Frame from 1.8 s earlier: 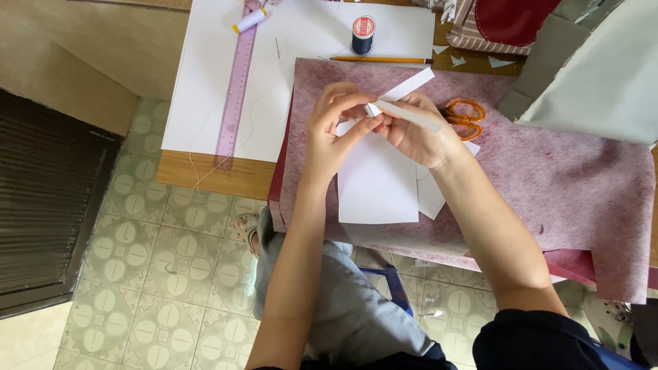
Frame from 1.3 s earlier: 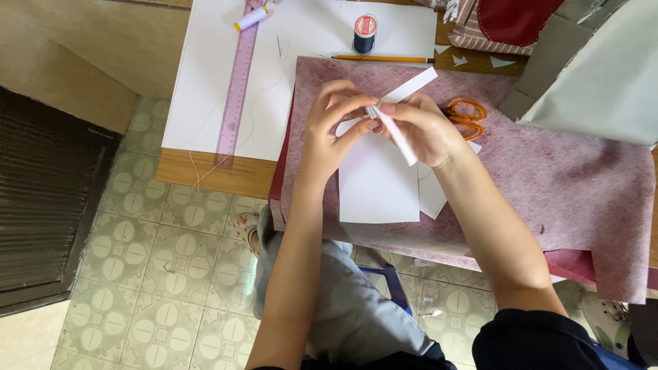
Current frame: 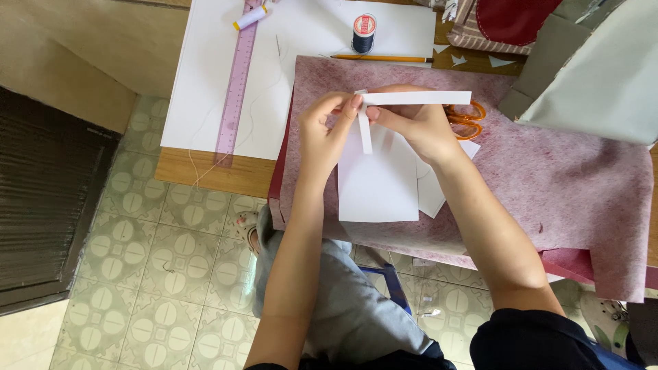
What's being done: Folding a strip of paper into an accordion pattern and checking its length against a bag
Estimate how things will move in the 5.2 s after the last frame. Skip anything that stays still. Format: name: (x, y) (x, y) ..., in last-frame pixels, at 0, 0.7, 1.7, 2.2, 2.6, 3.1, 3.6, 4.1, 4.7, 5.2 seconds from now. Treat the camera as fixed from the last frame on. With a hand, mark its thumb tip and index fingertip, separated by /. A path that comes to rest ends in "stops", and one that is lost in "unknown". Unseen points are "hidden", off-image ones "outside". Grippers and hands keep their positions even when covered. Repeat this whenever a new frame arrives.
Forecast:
folded white paper strip: (372, 103) (371, 100) (374, 115) (365, 112) (368, 105) (355, 98) (365, 104) (371, 95) (376, 97) (368, 95)
left hand: (362, 97)/(363, 100) (359, 98)/(364, 100) (369, 102)/(370, 104) (367, 102)/(366, 106) (375, 111)/(375, 104) (359, 101)/(360, 105) (370, 104)/(369, 105) (371, 101)/(379, 99) (378, 103)/(383, 102) (374, 104)/(370, 106)
right hand: (367, 113)/(364, 95) (383, 97)/(372, 82) (382, 99)/(371, 90) (380, 99)/(376, 92) (382, 93)/(376, 96) (365, 110)/(363, 92) (372, 116)/(376, 88) (381, 95)/(380, 82) (391, 87)/(383, 84) (374, 95)/(371, 93)

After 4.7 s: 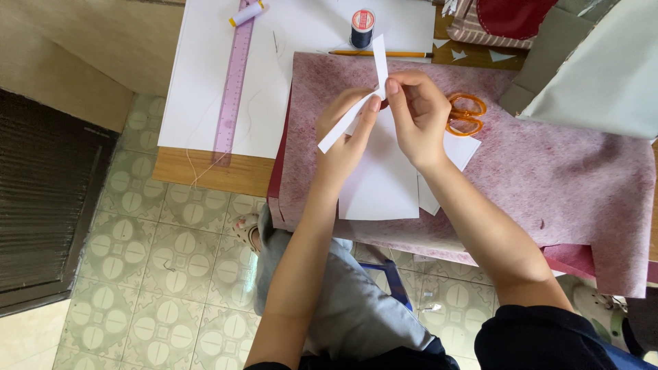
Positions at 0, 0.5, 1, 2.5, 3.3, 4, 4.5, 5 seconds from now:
folded white paper strip: (376, 92) (368, 91) (376, 95) (378, 91) (379, 114) (374, 107) (368, 89) (369, 90)
left hand: (378, 99)/(384, 98) (374, 100)/(370, 102) (380, 111)/(380, 104) (371, 100)/(374, 102) (371, 118)/(366, 129) (367, 108)/(368, 116) (360, 97)/(366, 101) (364, 96)/(366, 97)
right hand: (392, 82)/(383, 79) (374, 90)/(370, 88) (383, 90)/(382, 97) (377, 99)/(374, 97) (371, 126)/(370, 120) (391, 94)/(370, 100) (372, 103)/(370, 87) (366, 102)/(363, 89)

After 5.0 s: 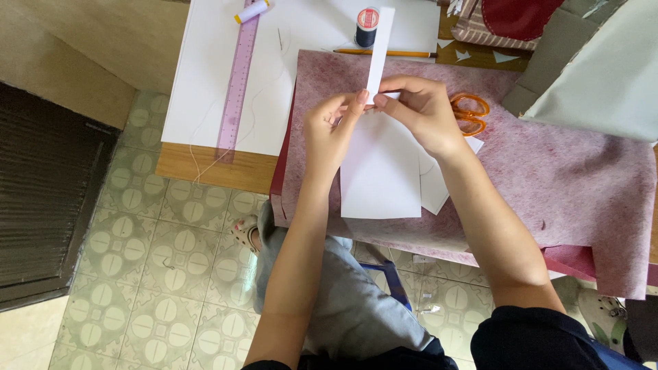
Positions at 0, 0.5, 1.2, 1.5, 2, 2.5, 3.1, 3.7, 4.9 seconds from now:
folded white paper strip: (374, 88) (375, 87) (378, 103) (383, 120) (383, 129) (360, 94) (376, 86) (377, 87) (378, 103)
left hand: (369, 94)/(371, 95) (372, 100)/(366, 84) (367, 102)/(380, 108) (376, 120)/(372, 114) (377, 130)/(372, 126) (350, 92)/(346, 101) (366, 94)/(366, 92) (370, 100)/(369, 97) (378, 112)/(370, 115)
right hand: (371, 100)/(368, 88) (373, 100)/(372, 87) (388, 106)/(386, 100) (378, 119)/(379, 110) (377, 132)/(376, 123) (442, 62)/(370, 86) (381, 92)/(375, 86) (381, 91)/(377, 90) (373, 113)/(369, 104)

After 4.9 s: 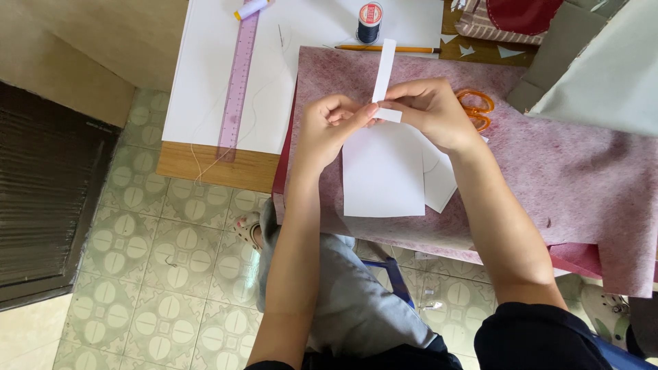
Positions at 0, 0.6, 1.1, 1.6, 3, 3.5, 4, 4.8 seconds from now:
folded white paper strip: (380, 100) (379, 86) (376, 99) (371, 109) (375, 99) (380, 107) (380, 105) (373, 94)
left hand: (381, 109)/(372, 112) (377, 96)/(372, 98) (368, 93)/(367, 98) (365, 93)/(367, 101) (365, 96)/(369, 97) (375, 103)/(377, 100) (377, 104)/(380, 101) (370, 99)/(367, 99)
right hand: (376, 110)/(371, 102) (377, 101)/(377, 83) (386, 94)/(376, 88) (380, 102)/(372, 92) (404, 81)/(381, 87) (387, 103)/(385, 91) (383, 102)/(384, 93) (371, 101)/(374, 97)

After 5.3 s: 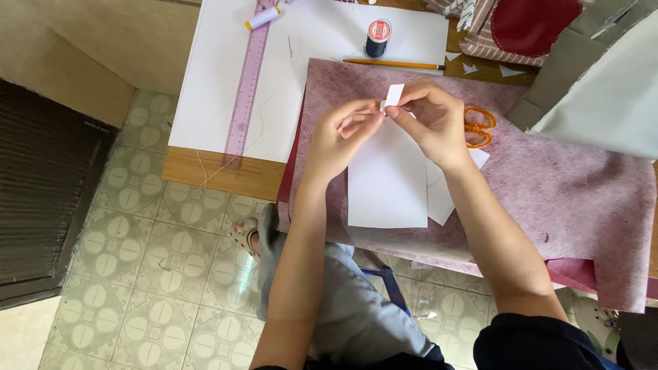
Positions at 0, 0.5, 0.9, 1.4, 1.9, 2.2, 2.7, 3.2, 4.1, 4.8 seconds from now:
folded white paper strip: (390, 101) (393, 99) (395, 102) (394, 100) (397, 101) (409, 91) (411, 88) stops
left hand: (381, 121)/(377, 105) (390, 116)/(383, 101) (390, 116)/(382, 100) (386, 115)/(380, 100) (389, 116)/(383, 101) (404, 104)/(395, 93) (403, 105)/(396, 93) (410, 101)/(401, 88) (405, 96)/(399, 82) (407, 104)/(397, 87)
right hand: (388, 109)/(395, 103) (392, 108)/(402, 106) (391, 111)/(401, 105) (390, 107)/(397, 99) (392, 105)/(401, 98) (406, 93)/(412, 84) (411, 92)/(425, 57) (418, 87)/(423, 61) (397, 101)/(406, 84) (404, 97)/(409, 83)

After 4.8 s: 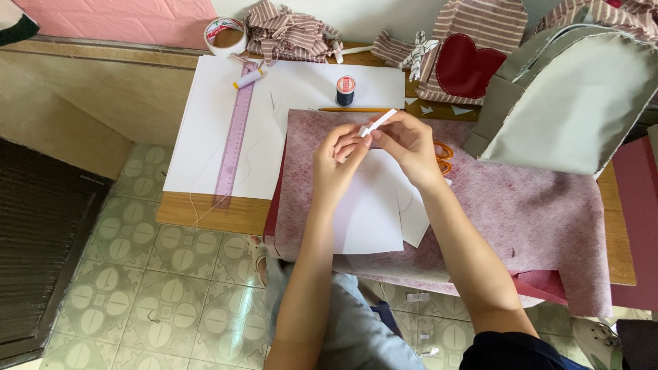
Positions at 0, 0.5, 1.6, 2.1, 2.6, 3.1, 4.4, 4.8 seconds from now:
folded white paper strip: (373, 125) (377, 132) (377, 141) (372, 130) (357, 139) (354, 135) (368, 124) (367, 128)
left hand: (371, 141)/(361, 127) (370, 144)/(369, 133) (364, 139)/(372, 139) (358, 136)/(365, 130) (353, 132)/(353, 124) (343, 135)/(352, 128) (359, 133)/(357, 120) (360, 134)/(359, 120)
right hand: (367, 135)/(370, 124) (372, 143)/(370, 123) (373, 149)/(374, 143) (366, 144)/(373, 119) (362, 138)/(358, 131) (361, 137)/(354, 130) (369, 132)/(374, 120) (366, 135)/(372, 123)

